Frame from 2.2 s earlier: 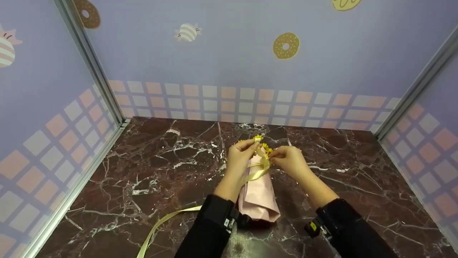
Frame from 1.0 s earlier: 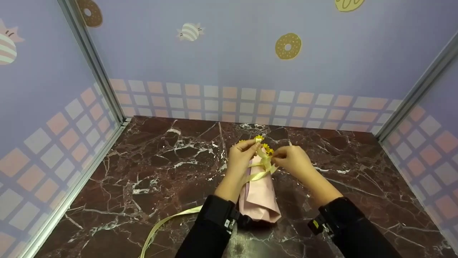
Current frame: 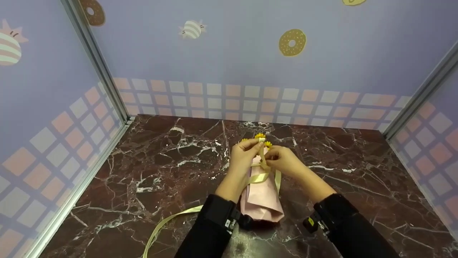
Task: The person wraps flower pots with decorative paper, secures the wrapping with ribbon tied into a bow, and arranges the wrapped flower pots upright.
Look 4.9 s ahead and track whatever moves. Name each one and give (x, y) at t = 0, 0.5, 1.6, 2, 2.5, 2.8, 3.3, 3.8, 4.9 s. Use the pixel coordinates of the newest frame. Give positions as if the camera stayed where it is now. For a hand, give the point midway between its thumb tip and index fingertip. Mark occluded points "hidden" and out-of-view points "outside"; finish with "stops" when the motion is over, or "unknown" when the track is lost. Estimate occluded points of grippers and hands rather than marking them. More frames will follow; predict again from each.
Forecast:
yellow satin ribbon: (263, 167) (265, 161) (264, 158) (264, 159) (264, 158) (265, 160) (265, 158) (265, 155) (253, 162)
left hand: (260, 139) (256, 137) (251, 138) (253, 139) (252, 139) (252, 139) (250, 139) (245, 139) (226, 149)
right hand: (262, 158) (272, 151) (270, 150) (269, 150) (269, 153) (269, 158) (267, 155) (271, 147) (280, 158)

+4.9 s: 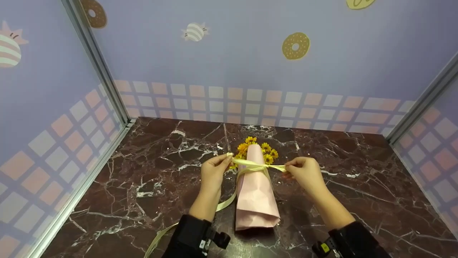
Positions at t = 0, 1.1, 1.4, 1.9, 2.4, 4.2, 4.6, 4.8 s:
yellow flower pot wrapped in pink paper: (256, 186) (256, 186) (256, 186) (256, 186) (257, 186) (266, 147) (268, 145) (269, 143)
yellow satin ribbon: (255, 167) (258, 176) (257, 174) (261, 174) (260, 173) (264, 165) (266, 163) (266, 161)
left hand: (228, 153) (221, 163) (222, 160) (237, 171) (250, 170) (251, 143) stops
right hand: (284, 163) (284, 175) (283, 169) (277, 174) (261, 173) (270, 150) (271, 147) (271, 145)

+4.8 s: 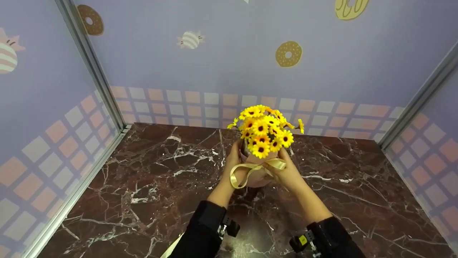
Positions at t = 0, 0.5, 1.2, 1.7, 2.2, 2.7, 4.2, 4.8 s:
yellow flower pot wrapped in pink paper: (261, 148) (260, 148) (267, 147) (271, 146) (273, 148) (270, 148) (263, 161) (265, 159)
yellow satin ribbon: (260, 166) (259, 169) (264, 169) (265, 171) (268, 172) (266, 173) (257, 182) (254, 179)
left hand: (246, 146) (249, 146) (250, 148) (253, 152) unknown
right hand: (265, 151) (263, 151) (269, 151) (267, 158) (269, 156) (269, 154) (264, 168) (263, 166)

